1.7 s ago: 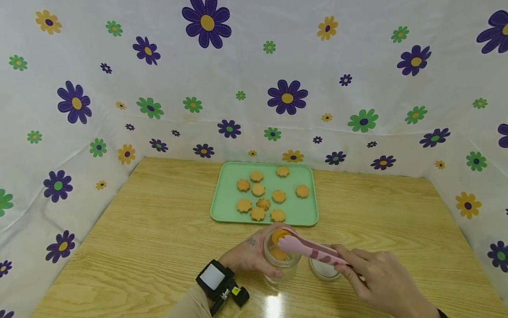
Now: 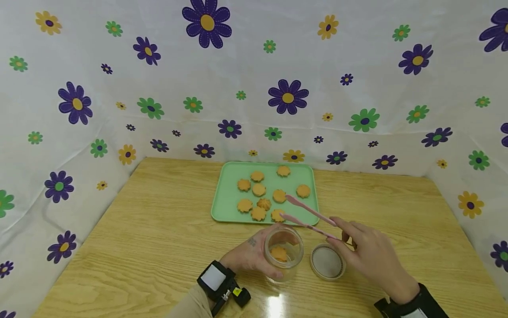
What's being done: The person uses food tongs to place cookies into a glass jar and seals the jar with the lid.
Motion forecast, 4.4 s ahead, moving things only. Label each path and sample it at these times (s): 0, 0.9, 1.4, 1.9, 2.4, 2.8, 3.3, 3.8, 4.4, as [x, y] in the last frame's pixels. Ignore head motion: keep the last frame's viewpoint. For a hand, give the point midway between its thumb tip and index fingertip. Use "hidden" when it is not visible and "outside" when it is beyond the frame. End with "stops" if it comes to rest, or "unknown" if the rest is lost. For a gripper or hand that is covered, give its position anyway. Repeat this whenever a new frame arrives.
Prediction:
pink food tongs: [320, 223] [315, 211] [307, 207] [307, 207] [307, 202] [307, 201] [309, 203] [315, 209] [328, 221]
flower-shaped cookie: [279, 195] [279, 195] [279, 195] [281, 194] [281, 188] [282, 187] [282, 187] [286, 191] [294, 198]
right hand: [317, 226] [309, 211] [301, 207] [300, 205] [300, 204] [302, 206] [302, 204] [310, 211] [324, 224]

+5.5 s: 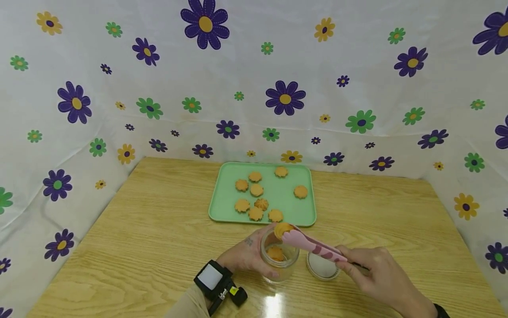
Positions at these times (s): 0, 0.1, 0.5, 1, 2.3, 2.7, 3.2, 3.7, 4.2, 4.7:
pink food tongs: [322, 251] [322, 251] [324, 253] [324, 255] [330, 224] [331, 211] [327, 207] [323, 205] [326, 205] [323, 209]
flower-shaped cookie: [283, 231] [283, 232] [284, 236] [282, 239] [274, 251] stops
right hand: [322, 251] [322, 252] [324, 253] [324, 255] [327, 229] [325, 213] [322, 210] [318, 208] [320, 207] [319, 215]

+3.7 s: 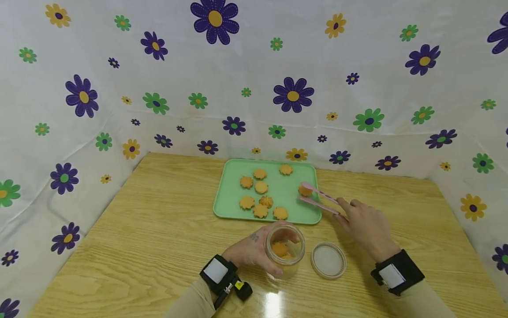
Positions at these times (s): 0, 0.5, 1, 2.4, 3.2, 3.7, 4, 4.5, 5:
pink food tongs: [329, 203] [331, 203] [329, 207] [333, 222] [327, 245] [325, 251] stops
flower-shaped cookie: [306, 190] [309, 189] [306, 191] [301, 200] [290, 227] [286, 234] [285, 235] [283, 238] [281, 240]
right hand: [323, 206] [325, 206] [325, 213] [332, 234] [331, 255] [327, 258] [326, 259] stops

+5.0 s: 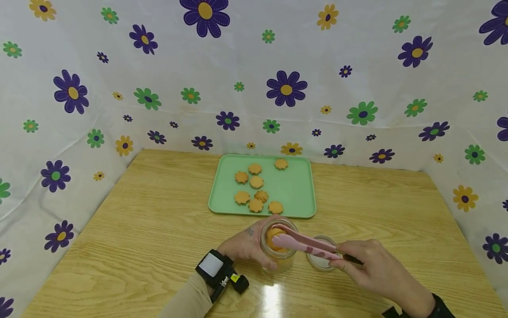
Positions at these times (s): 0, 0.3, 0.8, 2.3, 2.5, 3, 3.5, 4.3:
pink food tongs: [317, 247] [315, 248] [314, 246] [306, 221] [306, 221] [305, 218] [307, 216] [310, 216]
flower-shaped cookie: [275, 208] [275, 208] [275, 208] [275, 208] [275, 208] [277, 205] [280, 199] [283, 197]
right hand: [318, 256] [318, 257] [316, 255] [301, 225] [300, 225] [300, 224] [302, 224] [308, 225]

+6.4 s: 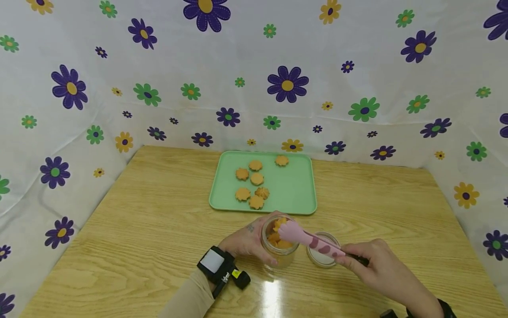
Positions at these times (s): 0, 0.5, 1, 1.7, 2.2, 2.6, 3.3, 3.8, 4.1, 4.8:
pink food tongs: [321, 245] [321, 248] [321, 248] [320, 247] [321, 243] [319, 219] [304, 208] [293, 206] [289, 205] [285, 205]
flower-shaped cookie: [282, 227] [281, 231] [280, 234] [275, 238] [275, 238] [275, 238] hidden hidden hidden hidden
right hand: [323, 254] [323, 256] [323, 256] [322, 256] [322, 253] [318, 231] [300, 211] [291, 206] [288, 206] [283, 206]

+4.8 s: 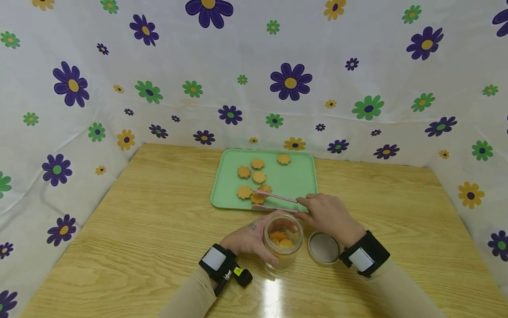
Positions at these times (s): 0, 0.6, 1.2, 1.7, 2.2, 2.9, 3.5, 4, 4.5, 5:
pink food tongs: [287, 204] [287, 204] [287, 201] [289, 203] [294, 204] [310, 204] [323, 214] [329, 226] [326, 240] [322, 244]
flower-shaped cookie: [257, 199] [257, 195] [259, 190] [259, 191] [264, 192] [279, 188] [286, 195] [288, 207] [283, 222] [277, 229]
right hand: [285, 205] [285, 207] [289, 209] [291, 211] [295, 213] [312, 215] [324, 227] [331, 240] [330, 251] [325, 253]

